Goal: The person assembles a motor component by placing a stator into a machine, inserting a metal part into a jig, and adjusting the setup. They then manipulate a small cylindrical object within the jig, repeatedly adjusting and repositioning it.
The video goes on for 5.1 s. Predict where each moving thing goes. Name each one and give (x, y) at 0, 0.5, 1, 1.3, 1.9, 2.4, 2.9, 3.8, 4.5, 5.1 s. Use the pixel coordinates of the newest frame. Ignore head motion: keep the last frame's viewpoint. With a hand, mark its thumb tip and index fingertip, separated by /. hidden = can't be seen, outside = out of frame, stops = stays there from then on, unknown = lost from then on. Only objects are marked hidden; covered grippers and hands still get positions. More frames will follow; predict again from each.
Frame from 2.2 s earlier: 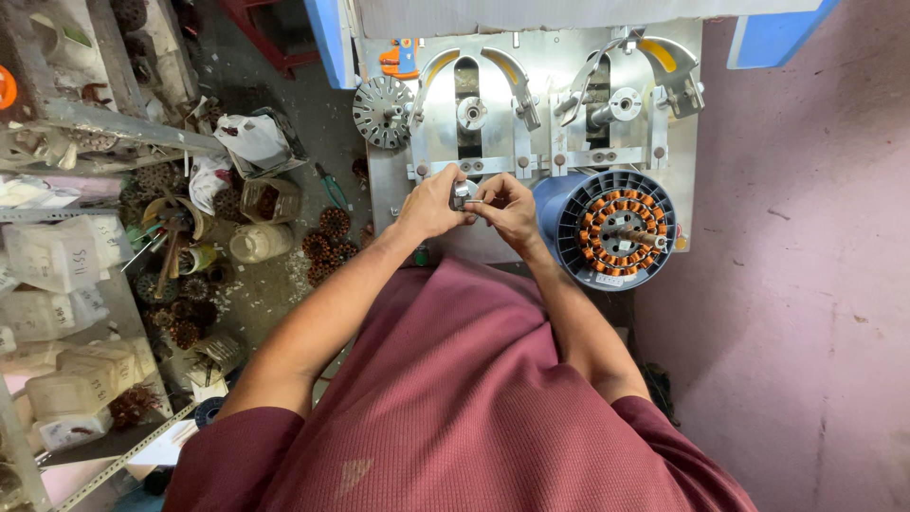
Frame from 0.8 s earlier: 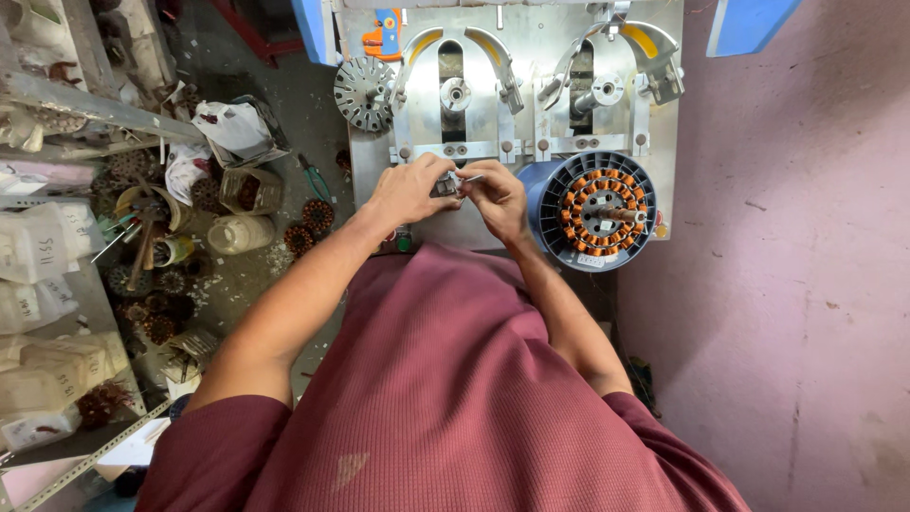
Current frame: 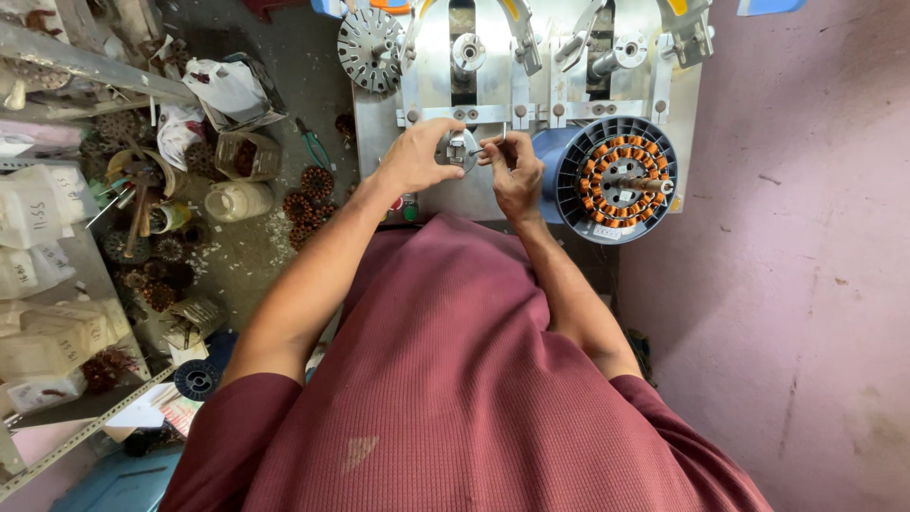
right hand: (488, 143)/(495, 139) (462, 153)/(471, 149) (464, 156)/(474, 149) (471, 156)/(470, 143) (467, 156)/(461, 144) (471, 158)/(472, 143) (467, 155)/(483, 142) (465, 150)/(472, 143) stops

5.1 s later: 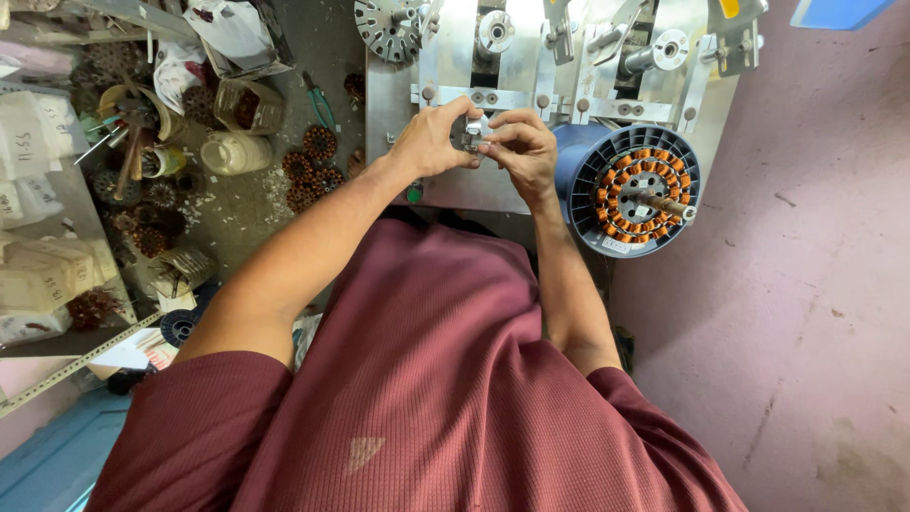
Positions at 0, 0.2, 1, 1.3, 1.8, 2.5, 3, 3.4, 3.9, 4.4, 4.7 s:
L-shaped hex key: (486, 142) (491, 151) (487, 145) (488, 146) (506, 132) (494, 137) (495, 142) (496, 137) (504, 161) (497, 140) (489, 132)
left hand: (478, 164)/(474, 114) (481, 162)/(475, 113) (481, 164)/(473, 116) (478, 167)/(475, 117) (476, 165)/(474, 114) (476, 166)/(482, 113) (477, 168)/(487, 116) (479, 174)/(486, 118) (500, 140)/(456, 136) (473, 161)/(470, 114) (473, 163)/(485, 115)
right hand: (484, 145)/(492, 140) (482, 147)/(499, 135) (489, 144)/(483, 139) (488, 146)/(484, 140) (509, 135)/(509, 127) (501, 144)/(488, 142) (501, 150)/(495, 138) (508, 143)/(501, 138) (506, 160)/(505, 152) (494, 140)/(492, 135) (492, 140)/(492, 137)

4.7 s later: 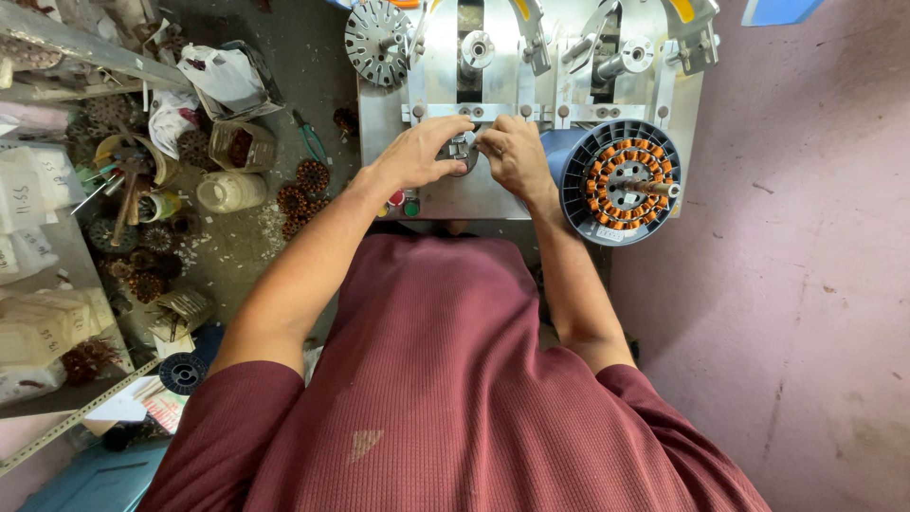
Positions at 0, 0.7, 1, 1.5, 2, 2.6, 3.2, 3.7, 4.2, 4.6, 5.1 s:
cylindrical steel winding head: (459, 151) (461, 152) (454, 150) (453, 165) (459, 156) outside outside outside outside outside outside
L-shaped hex key: (475, 141) (482, 153) (498, 147) hidden hidden (494, 160) stops
left hand: (463, 170)/(470, 124) (464, 171)/(459, 126) (429, 143)/(439, 174) (448, 137)/(470, 155) (437, 157)/(446, 130) outside outside outside outside outside unknown
right hand: (479, 147)/(479, 145) (481, 151)/(486, 149) (495, 150)/(501, 149) (486, 152)/(480, 170) (487, 147)/(465, 140) outside outside outside outside outside unknown

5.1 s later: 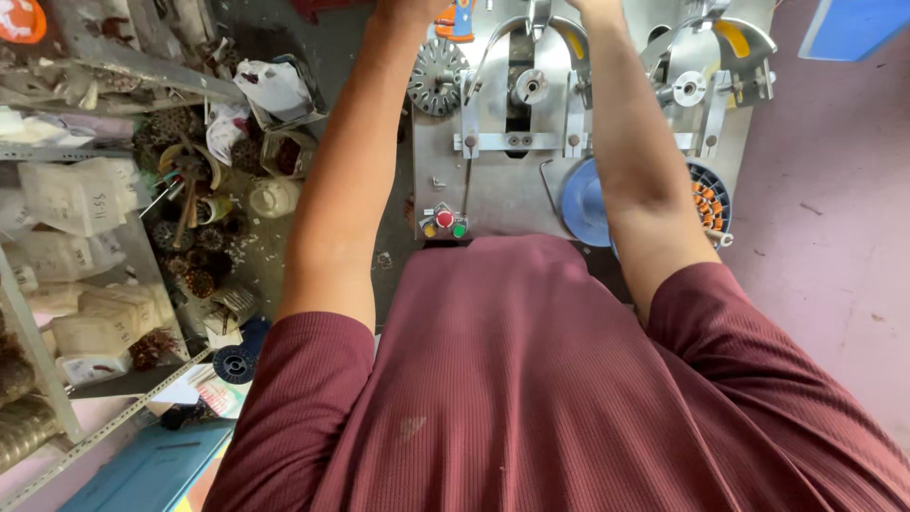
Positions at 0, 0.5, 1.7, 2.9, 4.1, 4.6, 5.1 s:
white corrugated cardboard flap: outside (656, 14) outside stops
small steel screw: (438, 183) hidden (430, 192) (529, 198) (510, 206) (502, 208) (495, 186)

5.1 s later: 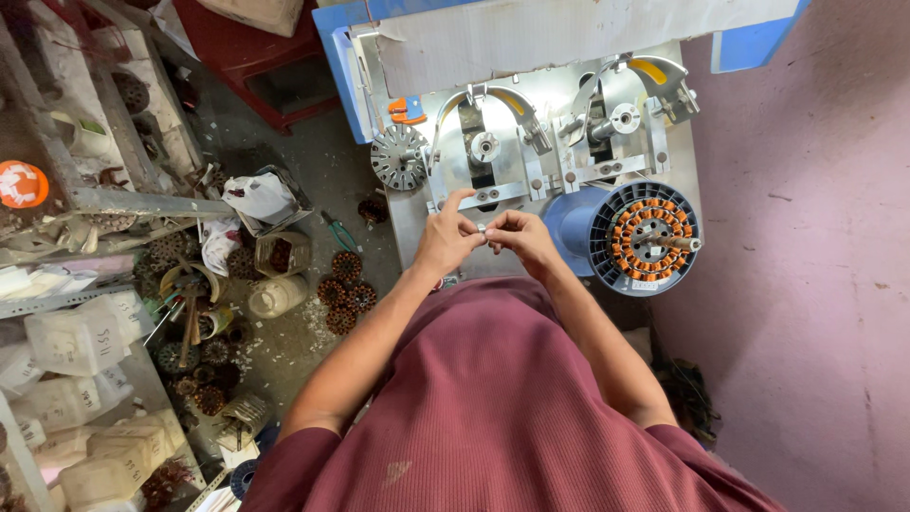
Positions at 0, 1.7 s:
right hand: (491, 232)/(491, 231) (470, 29)/(476, 23)

